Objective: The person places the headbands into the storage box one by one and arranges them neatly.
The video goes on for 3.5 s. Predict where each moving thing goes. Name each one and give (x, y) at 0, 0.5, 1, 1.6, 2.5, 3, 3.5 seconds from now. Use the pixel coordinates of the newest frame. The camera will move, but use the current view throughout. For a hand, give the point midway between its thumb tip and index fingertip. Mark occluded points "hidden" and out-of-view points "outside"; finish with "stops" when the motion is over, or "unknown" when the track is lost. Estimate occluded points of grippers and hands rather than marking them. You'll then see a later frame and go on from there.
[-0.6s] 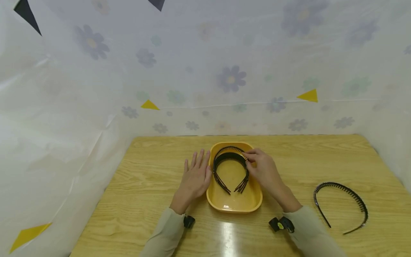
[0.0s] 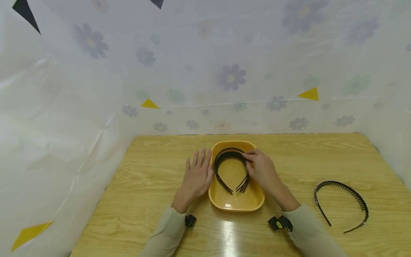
right hand: (246, 159) (247, 160) (247, 160) (247, 160) (246, 160) (251, 156) (267, 152)

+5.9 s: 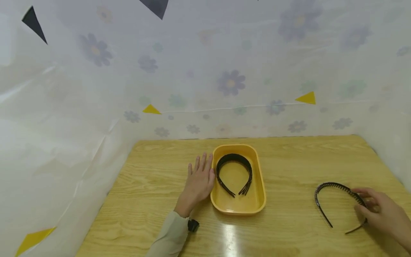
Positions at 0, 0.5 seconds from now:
black toothed headband: (340, 186) (331, 183)

